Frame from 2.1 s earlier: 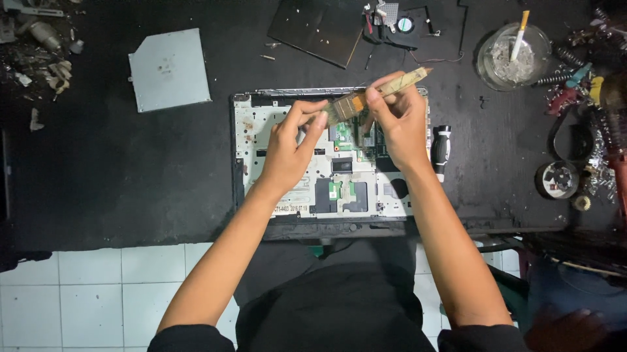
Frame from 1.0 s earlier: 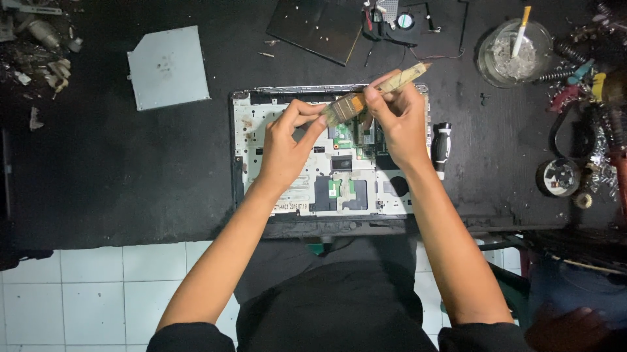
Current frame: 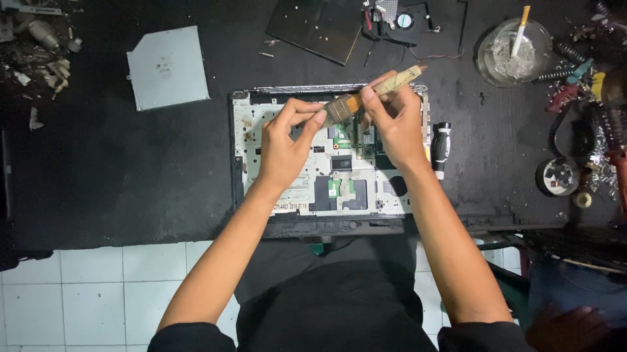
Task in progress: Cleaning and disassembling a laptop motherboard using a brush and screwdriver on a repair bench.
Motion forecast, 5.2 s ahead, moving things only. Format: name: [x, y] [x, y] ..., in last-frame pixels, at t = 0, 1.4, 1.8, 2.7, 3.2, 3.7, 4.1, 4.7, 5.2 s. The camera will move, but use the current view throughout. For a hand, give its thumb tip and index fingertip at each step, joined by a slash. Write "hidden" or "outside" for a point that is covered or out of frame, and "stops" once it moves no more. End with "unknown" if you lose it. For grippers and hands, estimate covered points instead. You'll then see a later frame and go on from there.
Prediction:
wooden-handled paintbrush: [372, 94] [372, 91] [374, 90] [392, 79] [391, 80] [395, 83] [383, 86] [385, 89] [380, 97]
left hand: [323, 114]/[321, 113] [341, 128]/[329, 123] [330, 124]/[331, 125] [291, 95]/[320, 98] [287, 96]/[320, 98] [319, 110]/[317, 119] [312, 102]/[317, 102] [315, 105]/[318, 106] [317, 105]/[321, 106]
right hand: [362, 89]/[360, 94] [372, 84]/[362, 95] [374, 82]/[361, 92] [401, 68]/[387, 85] [396, 70]/[393, 87] [394, 71]/[395, 85] [377, 74]/[371, 86] [382, 77]/[375, 89] [375, 83]/[371, 95]

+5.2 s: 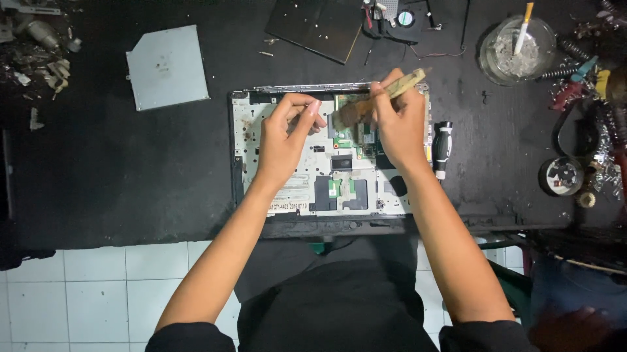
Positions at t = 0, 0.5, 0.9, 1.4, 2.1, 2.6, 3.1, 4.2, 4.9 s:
wooden-handled paintbrush: [380, 97] [377, 102] [382, 88] [378, 99] [383, 92] [374, 117] [400, 124] [462, 157] [455, 185]
left hand: [316, 105]/[320, 106] [316, 106]/[320, 107] [316, 107]/[321, 111] [318, 106]/[321, 107] [324, 110]/[325, 106] [328, 117]/[332, 90] [332, 118]/[331, 91] [340, 121]/[334, 92] [340, 121]/[334, 92]
right hand: [375, 82]/[371, 94] [369, 89]/[365, 104] [376, 77]/[376, 90] [372, 85]/[367, 99] [377, 81]/[368, 92] [360, 112]/[361, 115] [389, 127]/[397, 131] [448, 156]/[452, 162] [439, 178]/[443, 189]

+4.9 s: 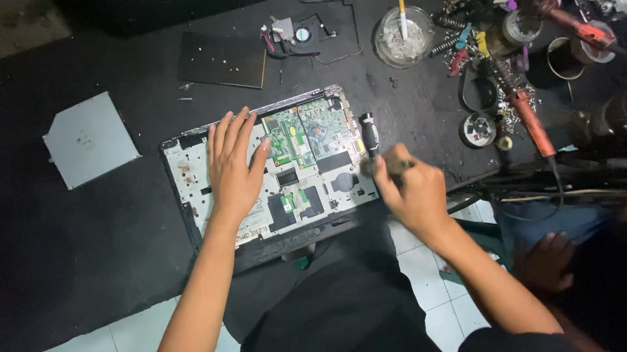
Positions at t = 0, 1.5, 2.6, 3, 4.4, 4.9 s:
wooden-handled paintbrush: [389, 166] [313, 154] [279, 118] [287, 99] [331, 116] [332, 121]
left hand: [270, 141]/[257, 116] [266, 141]/[254, 116] [246, 144]/[246, 113] stops
right hand: [373, 165]/[381, 172] [298, 156]/[299, 154] [268, 122]/[273, 126] [276, 96]/[278, 104] [323, 124]/[331, 124] [334, 127]/[334, 122]

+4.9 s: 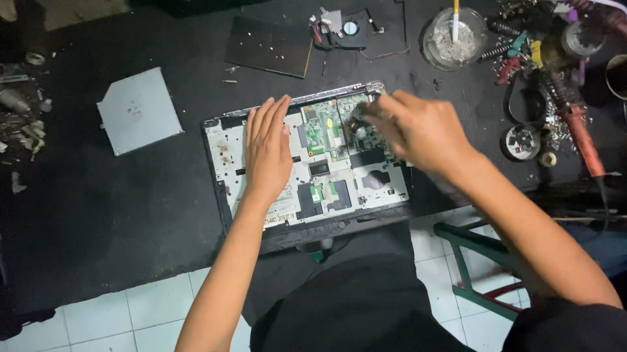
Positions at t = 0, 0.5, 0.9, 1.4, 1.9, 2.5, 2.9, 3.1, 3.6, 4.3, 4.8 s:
wooden-handled paintbrush: [374, 115] [372, 125] [378, 117] [380, 115] [371, 113] [343, 117] [336, 101] [339, 158] [324, 138] [327, 133] [372, 136]
right hand: [375, 121]/[376, 116] [363, 139]/[364, 134] [375, 126]/[358, 117] [372, 130]/[374, 123] [356, 127]/[368, 120] [342, 126]/[333, 120] [337, 107]/[332, 100] [332, 175]/[339, 170] [314, 162]/[323, 158] [319, 149]/[312, 139] [363, 159]/[365, 148]

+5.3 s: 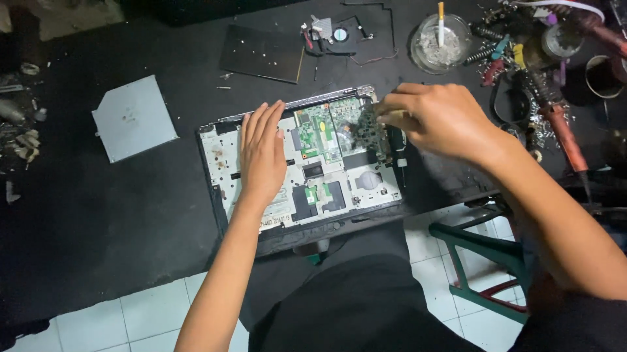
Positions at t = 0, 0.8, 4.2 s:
wooden-handled paintbrush: [384, 117] [412, 95] [418, 139]
left hand: [281, 130]/[285, 105] [280, 130]/[286, 105] [298, 134]/[293, 119]
right hand: [390, 122]/[382, 110] [403, 88]/[400, 105] unknown

